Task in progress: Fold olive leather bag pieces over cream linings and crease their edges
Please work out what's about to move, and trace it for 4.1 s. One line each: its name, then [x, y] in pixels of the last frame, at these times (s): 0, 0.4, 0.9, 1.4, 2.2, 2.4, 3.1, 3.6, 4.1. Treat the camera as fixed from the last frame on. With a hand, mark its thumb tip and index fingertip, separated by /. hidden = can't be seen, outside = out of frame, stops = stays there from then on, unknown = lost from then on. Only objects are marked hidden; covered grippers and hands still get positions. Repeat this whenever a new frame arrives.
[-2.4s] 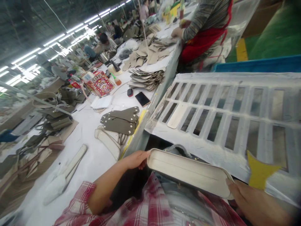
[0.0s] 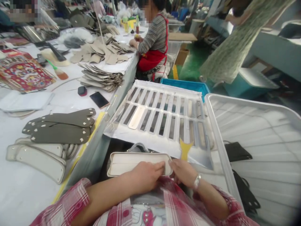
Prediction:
olive leather bag piece with cream lining: [140, 164] [140, 164] [139, 164] [143, 165] [143, 167] [144, 168] [144, 167] [141, 163] [138, 165]
left hand: [160, 185]/[166, 173] [162, 189]/[166, 173] [162, 191]/[167, 169] [113, 161]/[115, 154] [152, 157]/[156, 159] [150, 160]/[155, 160] unknown
right hand: [171, 161]/[171, 173] [171, 161]/[172, 168] [163, 162]/[171, 167] [163, 164]/[171, 169] [164, 155]/[162, 158] [164, 158]/[163, 161] [160, 158]/[158, 155] [142, 154]/[137, 155] [117, 153]/[116, 157]

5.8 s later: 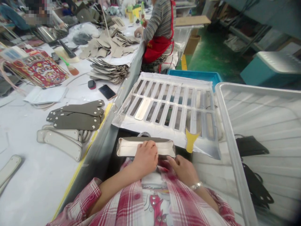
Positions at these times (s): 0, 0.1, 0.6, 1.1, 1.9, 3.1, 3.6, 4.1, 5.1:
yellow plastic scraper: [190, 140] [190, 140] [190, 140] [190, 140] [190, 140] [190, 140] hidden hidden [180, 145]
left hand: [156, 155]/[156, 154] [156, 155]/[155, 154] [143, 155]/[140, 155] [140, 151]/[139, 152] [124, 152]/[123, 154] [129, 150]/[131, 138] [162, 159]/[167, 138] [173, 136]/[175, 141] [168, 140]/[171, 138]

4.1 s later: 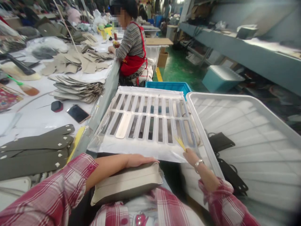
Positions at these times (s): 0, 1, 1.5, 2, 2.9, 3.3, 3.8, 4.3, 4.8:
olive leather bag piece with cream lining: [128, 183] [125, 181] [126, 183] [126, 185] [129, 184] [131, 183] [128, 182] [126, 180] [121, 178]
yellow plastic scraper: hidden [164, 162] [164, 164] [164, 167] [174, 184] [180, 193] [170, 184] [164, 181] [157, 178]
left hand: [154, 160]/[158, 163] [149, 165]/[154, 159] unknown

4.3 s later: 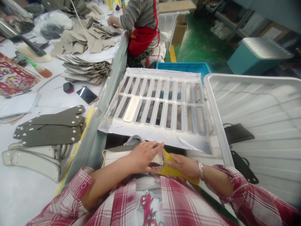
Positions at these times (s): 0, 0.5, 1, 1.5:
yellow plastic scraper: [169, 164] [162, 159] [186, 148] [176, 136]
left hand: [152, 168]/[164, 144] [151, 164]/[156, 139] [156, 171]/[158, 147] [158, 169]/[158, 146]

